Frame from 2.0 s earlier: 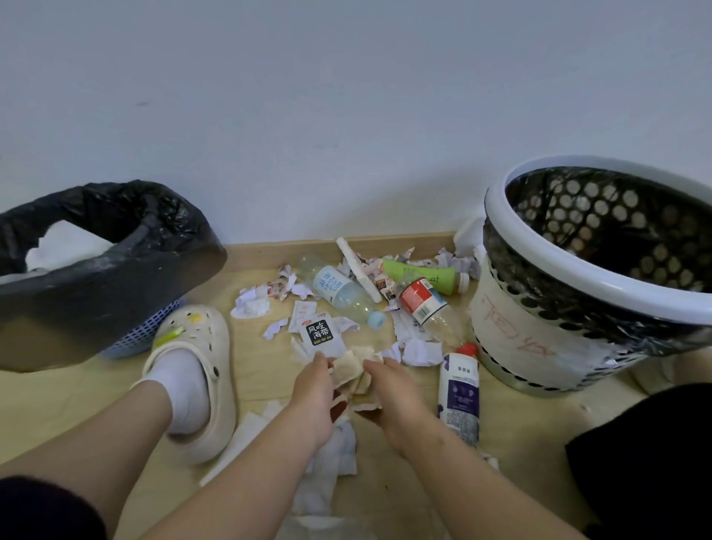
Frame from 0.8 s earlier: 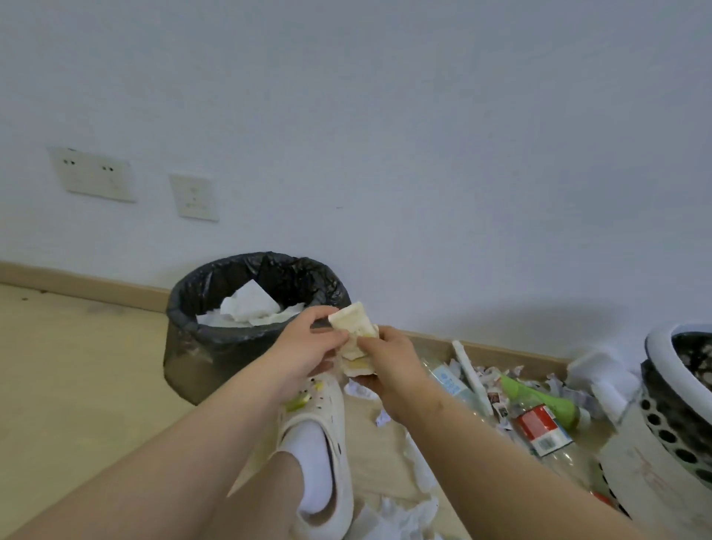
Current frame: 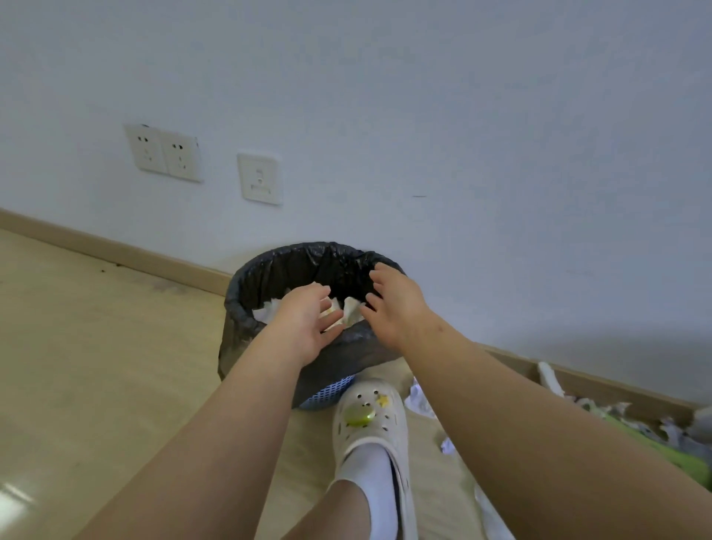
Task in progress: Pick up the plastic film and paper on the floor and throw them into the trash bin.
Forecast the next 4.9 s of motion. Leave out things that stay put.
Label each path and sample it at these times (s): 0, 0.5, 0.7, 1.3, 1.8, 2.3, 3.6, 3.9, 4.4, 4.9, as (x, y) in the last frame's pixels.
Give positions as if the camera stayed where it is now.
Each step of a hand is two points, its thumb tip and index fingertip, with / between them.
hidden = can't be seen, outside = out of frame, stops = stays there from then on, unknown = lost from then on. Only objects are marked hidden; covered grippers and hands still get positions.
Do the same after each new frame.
left hand: (329, 290)/(328, 288) (465, 364)/(477, 363) (531, 507)/(551, 509) outside outside outside outside outside outside outside
right hand: (369, 277)/(370, 269) (505, 370)/(504, 374) (593, 516)/(595, 519) outside outside outside outside outside outside outside

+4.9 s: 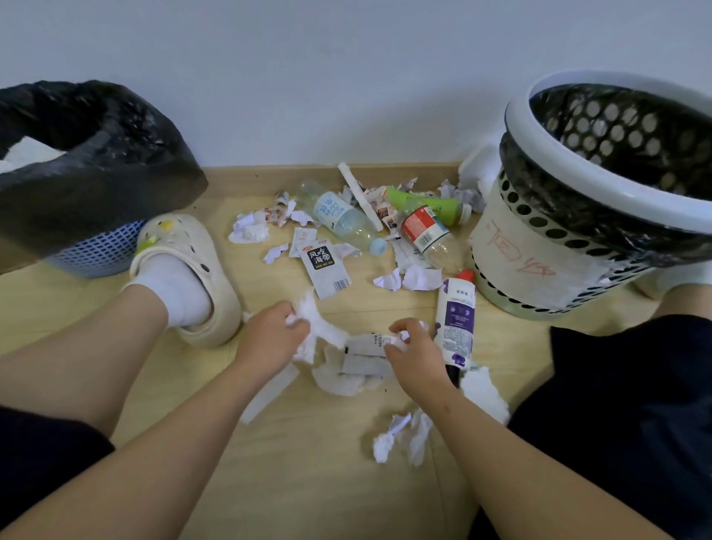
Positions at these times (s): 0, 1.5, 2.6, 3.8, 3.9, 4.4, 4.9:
large crumpled white tissue bunch: (311, 332) (294, 355) (337, 401) (329, 348) (328, 344) (307, 331) (331, 281)
small translucent white film scrap: (418, 438) (367, 424) (404, 398) (389, 342) (393, 316) (364, 316) hidden
left hand: (299, 318)/(289, 329) (278, 327)/(274, 321) (328, 388)/(318, 358) (316, 328)/(318, 318) (316, 323)/(319, 311) (300, 319)/(302, 313) (324, 273)/(345, 260)
right hand: (389, 340)/(387, 327) (368, 401)/(347, 368) (400, 404)/(401, 378) (405, 330)/(402, 328) (398, 315)/(402, 307) (385, 329)/(369, 309) (345, 257)/(335, 249)

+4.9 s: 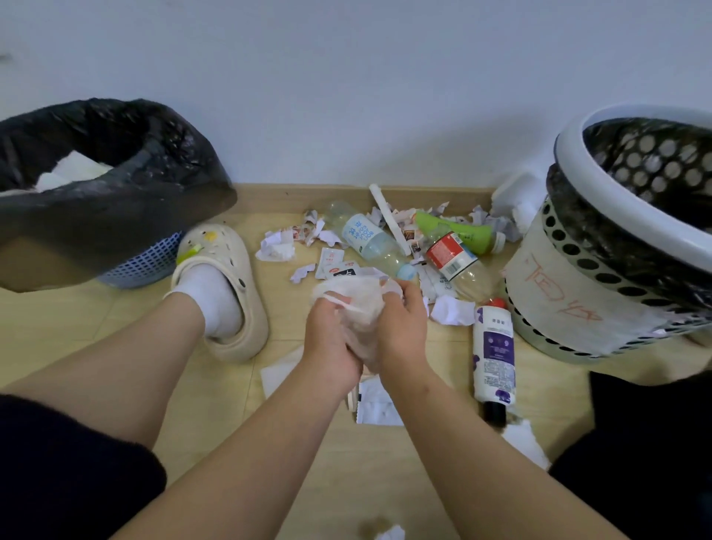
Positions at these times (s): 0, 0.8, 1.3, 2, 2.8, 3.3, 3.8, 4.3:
large crumpled white tissue bunch: (359, 308) (121, 151) (6, 123) (58, 142) (173, 207) stops
blue mesh bin with black liner: (109, 194) (109, 194) (109, 194) (106, 181) (60, 86) (180, 239) (185, 226) (176, 228)
left hand: (355, 304)/(378, 292) (140, 166)/(151, 144) outside/(6, 104) (71, 157)/(73, 146) outside (126, 227)/(155, 221) (212, 275)/(215, 230) (356, 433)/(361, 394)
right hand: (378, 289)/(369, 281) (163, 177)/(143, 135) (41, 132)/(7, 116) (116, 195)/(116, 173) (181, 198)/(197, 168) (273, 284)/(278, 267) (315, 296)/(320, 278) (433, 412)/(424, 388)

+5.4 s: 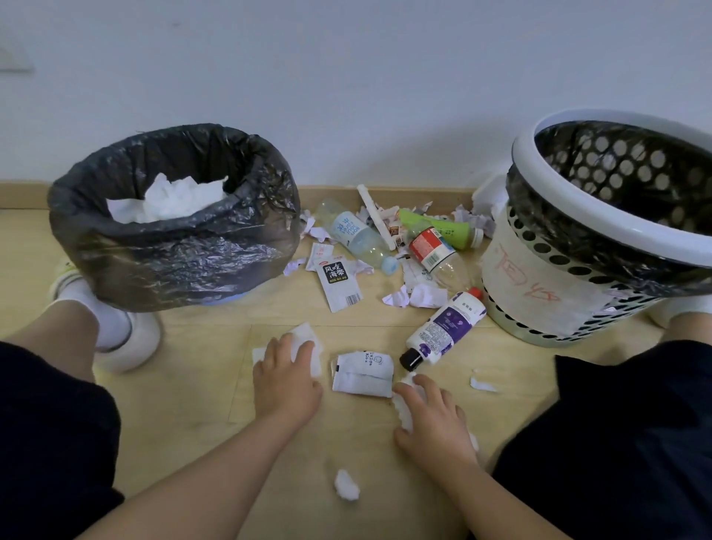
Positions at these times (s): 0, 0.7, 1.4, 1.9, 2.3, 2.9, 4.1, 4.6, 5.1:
jagged white foam piece: (409, 406) (373, 308) (345, 254) (333, 241) (343, 187) (235, 132) (175, 223) (194, 225) (181, 216)
flat white foam slab: (376, 216) (376, 216) (376, 216) (374, 209) (375, 148) (242, 88) (176, 216) (193, 218) hidden
left hand: (312, 375)/(310, 339) (367, 289)/(364, 299) (348, 230)/(342, 231) (331, 221)/(330, 222) (341, 154)/(340, 158) (225, 107)/(187, 68) (127, 219)/(148, 227) (147, 209)/(165, 204) (227, 181)/(249, 167)
right hand: (399, 420)/(391, 376) (388, 274)/(368, 285) (382, 234)/(384, 232) (374, 218)/(375, 218) (378, 183)/(373, 184) (238, 105)/(265, 93) (187, 219)/(180, 222) (204, 201)/(203, 207) (283, 208)/(281, 201)

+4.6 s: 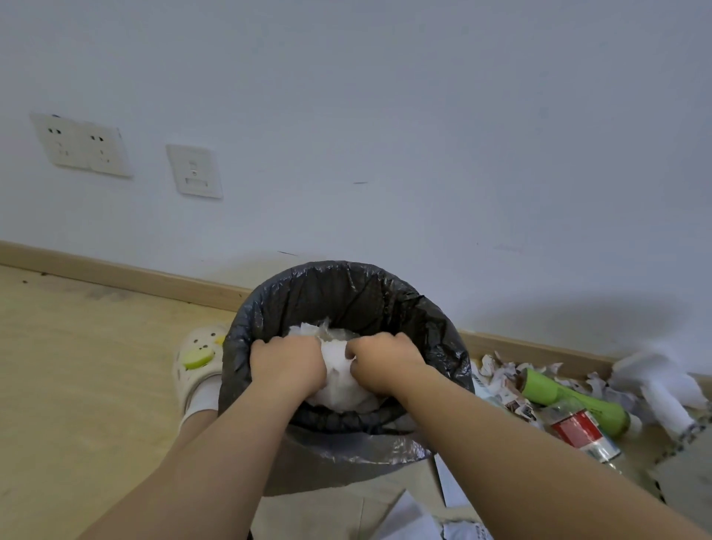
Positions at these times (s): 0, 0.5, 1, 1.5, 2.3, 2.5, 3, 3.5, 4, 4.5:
white printed sachet wrapper: (465, 531) (465, 531) (465, 531) (465, 531) (465, 531) (465, 531) (455, 530) outside outside outside
left hand: (305, 356)/(315, 345) (431, 369)/(448, 351) outside outside outside outside (405, 536)/(404, 492) outside/(426, 537) outside outside
right hand: (361, 355)/(350, 354) (472, 398)/(457, 380) outside outside outside outside outside/(477, 509) outside outside outside

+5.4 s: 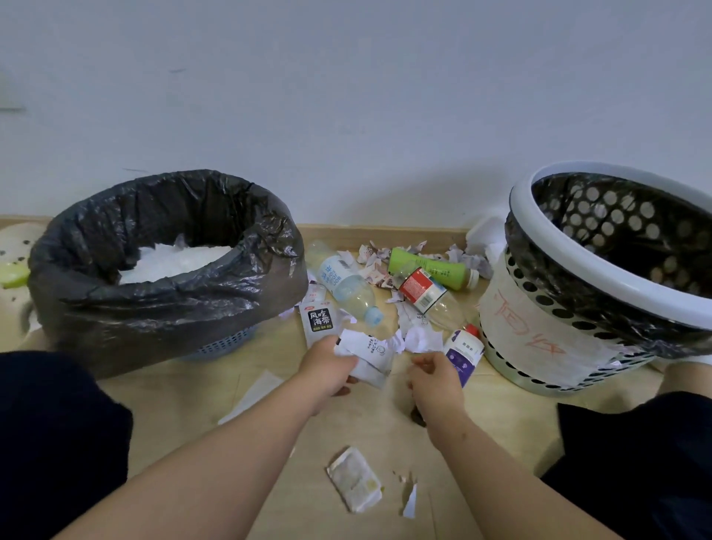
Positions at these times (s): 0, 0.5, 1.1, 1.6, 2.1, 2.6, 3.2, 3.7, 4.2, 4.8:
white printed sachet wrapper: (365, 356) (344, 311) (334, 331) (358, 346) (320, 415) (326, 413) (317, 427) (307, 419) (306, 421) (324, 389)
torn white sachet wrapper: (408, 315) (399, 309) (378, 352) (373, 377) (313, 445) (317, 444) (363, 383) (329, 440) (301, 438) (335, 414)
beige stained tea bag: (355, 479) (355, 479) (355, 479) (355, 479) (355, 479) (355, 479) (355, 479) (354, 463) (360, 439) (360, 371)
crumpled white paper: (422, 337) (422, 347) (422, 363) (395, 392) (395, 392) (395, 392) (395, 392) (395, 392) (395, 392) hidden
left hand: (352, 354)/(360, 344) (332, 317)/(341, 306) (323, 341)/(332, 332) (344, 348)/(345, 348) (308, 419)/(301, 392) (318, 411)/(314, 401) (319, 413)/(329, 414) (303, 413)/(307, 404) (298, 410)/(295, 402) (320, 380)/(328, 366)
right hand: (415, 369)/(409, 361) (394, 315)/(397, 304) (395, 365)/(385, 343) (395, 351)/(387, 333) (352, 468)/(354, 432) (358, 427)/(358, 414) (385, 390)/(387, 400) (354, 442)/(332, 414) (359, 441)/(368, 448) (367, 361)/(361, 370)

